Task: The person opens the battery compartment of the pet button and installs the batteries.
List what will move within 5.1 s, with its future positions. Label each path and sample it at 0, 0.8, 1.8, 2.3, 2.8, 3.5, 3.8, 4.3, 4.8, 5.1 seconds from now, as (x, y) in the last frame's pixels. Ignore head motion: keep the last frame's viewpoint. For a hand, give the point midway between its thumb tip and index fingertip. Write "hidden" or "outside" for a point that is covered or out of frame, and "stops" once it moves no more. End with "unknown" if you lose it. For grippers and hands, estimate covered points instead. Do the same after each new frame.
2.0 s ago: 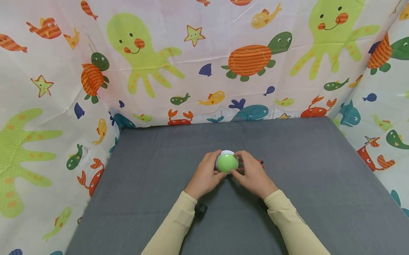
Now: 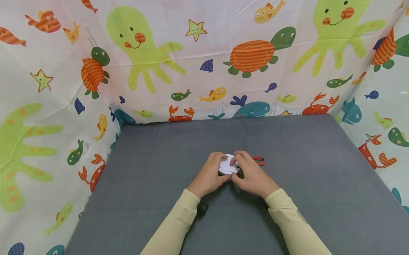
white battery cover: (229, 168) (228, 170) (228, 169) (227, 168) (229, 167) (273, 166) (276, 166) hidden hidden hidden
right hand: (233, 169) (230, 172) (229, 171) (233, 173) (235, 170) (277, 170) (278, 169) (262, 157) (258, 158) (254, 158)

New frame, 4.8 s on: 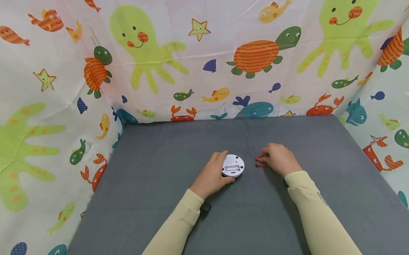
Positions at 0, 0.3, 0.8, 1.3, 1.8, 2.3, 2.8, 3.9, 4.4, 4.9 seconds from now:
red and black battery: (259, 159) (256, 158) (237, 164) (230, 168) stops
right hand: (261, 159) (257, 159) (239, 164) (233, 168) (236, 163) (238, 160) (238, 165) (238, 161) (259, 159) (259, 164)

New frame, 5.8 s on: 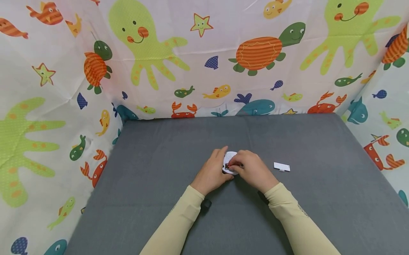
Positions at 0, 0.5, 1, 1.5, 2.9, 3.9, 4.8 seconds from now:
white battery cover: (282, 167) (282, 167) (282, 167) (282, 167) (282, 167) (278, 165) (234, 166)
right hand: (231, 166) (230, 166) (230, 161) (231, 161) (244, 158) (278, 169) (237, 170)

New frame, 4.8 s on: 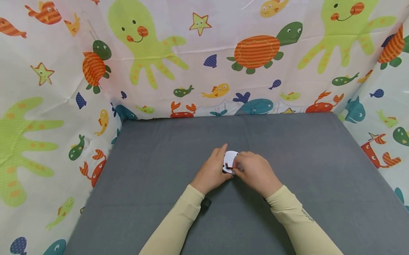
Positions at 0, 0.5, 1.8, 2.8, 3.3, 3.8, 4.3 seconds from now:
right hand: (236, 169) (235, 169) (237, 163) (242, 160) (240, 161) (238, 160) (239, 156)

